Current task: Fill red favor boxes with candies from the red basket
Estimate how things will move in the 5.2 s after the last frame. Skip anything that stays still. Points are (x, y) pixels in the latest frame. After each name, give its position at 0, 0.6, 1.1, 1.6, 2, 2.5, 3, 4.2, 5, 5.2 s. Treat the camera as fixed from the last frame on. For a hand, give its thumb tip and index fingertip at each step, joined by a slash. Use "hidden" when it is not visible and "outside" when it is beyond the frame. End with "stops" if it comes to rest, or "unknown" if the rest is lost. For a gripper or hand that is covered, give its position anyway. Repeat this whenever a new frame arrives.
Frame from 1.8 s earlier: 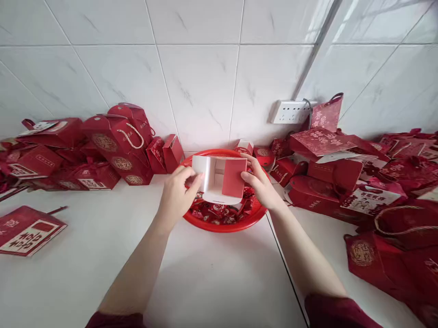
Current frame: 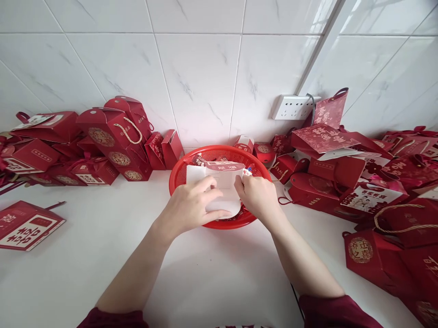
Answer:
red favor box with white interior and rounded slotted flaps: (220, 188) (221, 184) (225, 191) (226, 200) (190, 168) (179, 162) (181, 162) (211, 193) stops
red snack packet with cartoon couple: hidden hidden hidden hidden hidden hidden hidden (220, 169) (218, 180) (223, 175)
left hand: (227, 210)/(219, 199) (211, 196)/(208, 210) (214, 205)/(215, 220) (218, 215)/(228, 189) (174, 157)/(182, 159) (155, 153)/(170, 157) (163, 158)/(169, 161) (214, 172)/(213, 164) (221, 177)/(213, 183) (225, 180)/(220, 177)
right hand: (237, 176)/(242, 190) (230, 178)/(236, 185) (242, 178)/(230, 169) (233, 178)/(223, 176) (233, 179)/(226, 183) (207, 196)/(202, 195) unknown

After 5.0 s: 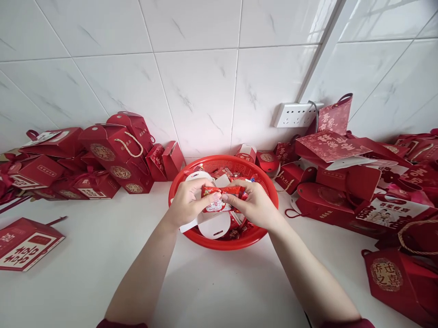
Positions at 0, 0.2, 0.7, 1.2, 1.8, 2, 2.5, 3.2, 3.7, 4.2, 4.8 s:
red favor box with white interior and rounded slotted flaps: (209, 213) (209, 213) (209, 213) (209, 213) (209, 213) (209, 213) (209, 213) (209, 213) (205, 216) (207, 202) (155, 157)
red snack packet with cartoon couple: (219, 197) (225, 191) (223, 180) (227, 179) (218, 174) (217, 175) (217, 179) (210, 184) (221, 192) (257, 167) (247, 181)
left hand: (222, 194)/(214, 200) (226, 197)/(222, 193) (218, 190)/(220, 189) (224, 195)/(227, 191) (220, 188)/(220, 188) (219, 189)/(221, 189) (223, 190)/(225, 185) (219, 193)/(219, 188) (210, 200)/(209, 188) (195, 190)/(192, 188) (143, 167)/(139, 163)
right hand: (222, 195)/(221, 196) (228, 191)/(227, 194) (225, 197)/(224, 194) (224, 195)/(226, 194) (227, 185)/(228, 196) (227, 185)/(230, 198) (227, 188)/(232, 200) (222, 193)/(223, 205) (228, 195)/(223, 181) (262, 171)/(264, 152) (226, 196)/(221, 196)

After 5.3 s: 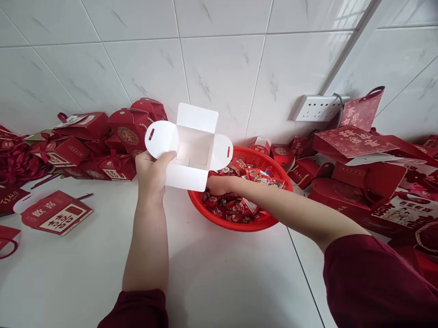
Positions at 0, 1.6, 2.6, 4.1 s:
red favor box with white interior and rounded slotted flaps: (192, 148) (191, 149) (189, 147) (200, 154)
left hand: (176, 152)/(173, 151) (174, 154)/(171, 152) (171, 153)/(168, 153) (186, 156)/(184, 154)
right hand: (207, 196)/(202, 191) (209, 195)/(204, 193) (214, 191)/(208, 191) (241, 188)/(232, 190)

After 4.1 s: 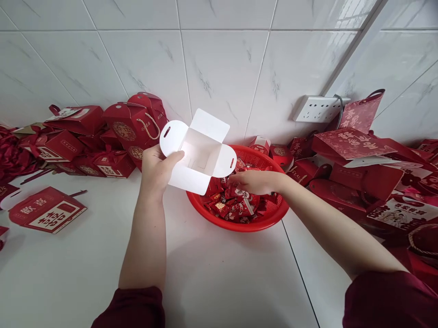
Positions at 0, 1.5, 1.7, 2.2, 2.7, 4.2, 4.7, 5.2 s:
red favor box with white interior and rounded slotted flaps: (198, 152) (224, 195) (221, 193) (191, 157) (199, 164) (209, 162) (207, 170) (220, 193)
dark red square candy packet with round emblem: hidden hidden (222, 198) (194, 169) (200, 174) (212, 169) (206, 176) (219, 201)
dark red candy packet with gold edge: hidden hidden hidden hidden hidden (241, 162) (227, 177) (219, 190)
left hand: (183, 154)/(182, 152) (218, 184)/(200, 187) (215, 177)/(201, 185) (176, 151)/(172, 152) (186, 154)/(181, 157) (195, 153)/(189, 162) (197, 157)/(190, 166) (217, 173)/(213, 180)
right hand: (239, 188)/(230, 190) (227, 200)/(224, 207) (229, 190)/(224, 200) (227, 182)/(220, 188) (224, 208)/(215, 204) (251, 169)/(243, 162) (241, 184)/(229, 173) (224, 186)/(218, 181)

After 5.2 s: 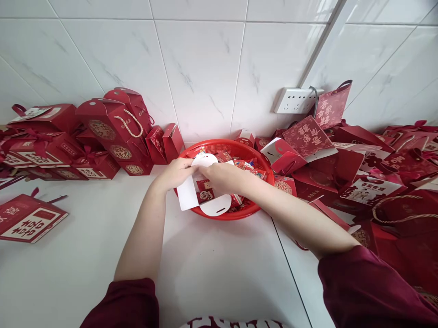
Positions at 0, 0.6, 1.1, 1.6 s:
red favor box with white interior and rounded slotted flaps: (206, 187) (200, 184) (202, 185) (186, 159)
left hand: (202, 168)/(198, 175) (196, 171)/(187, 177) (198, 175)/(186, 180) (172, 155)/(169, 165)

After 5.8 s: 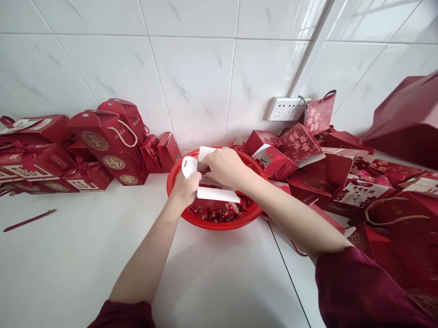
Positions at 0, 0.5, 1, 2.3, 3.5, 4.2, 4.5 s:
red favor box with white interior and rounded slotted flaps: (214, 180) (207, 182) (205, 173) (204, 197) (215, 184) (211, 173) (162, 184)
left hand: (199, 178)/(192, 178) (193, 177)/(185, 180) (185, 158)/(196, 162) (185, 182)/(200, 165) (208, 183)/(216, 156) (224, 188)/(221, 157) (156, 192)/(153, 164)
right hand: (209, 171)/(210, 171) (214, 150)/(212, 156) (214, 175)/(226, 144) (215, 222)/(205, 191) (223, 172)/(218, 159) (226, 169)/(224, 148) (219, 180)/(220, 154)

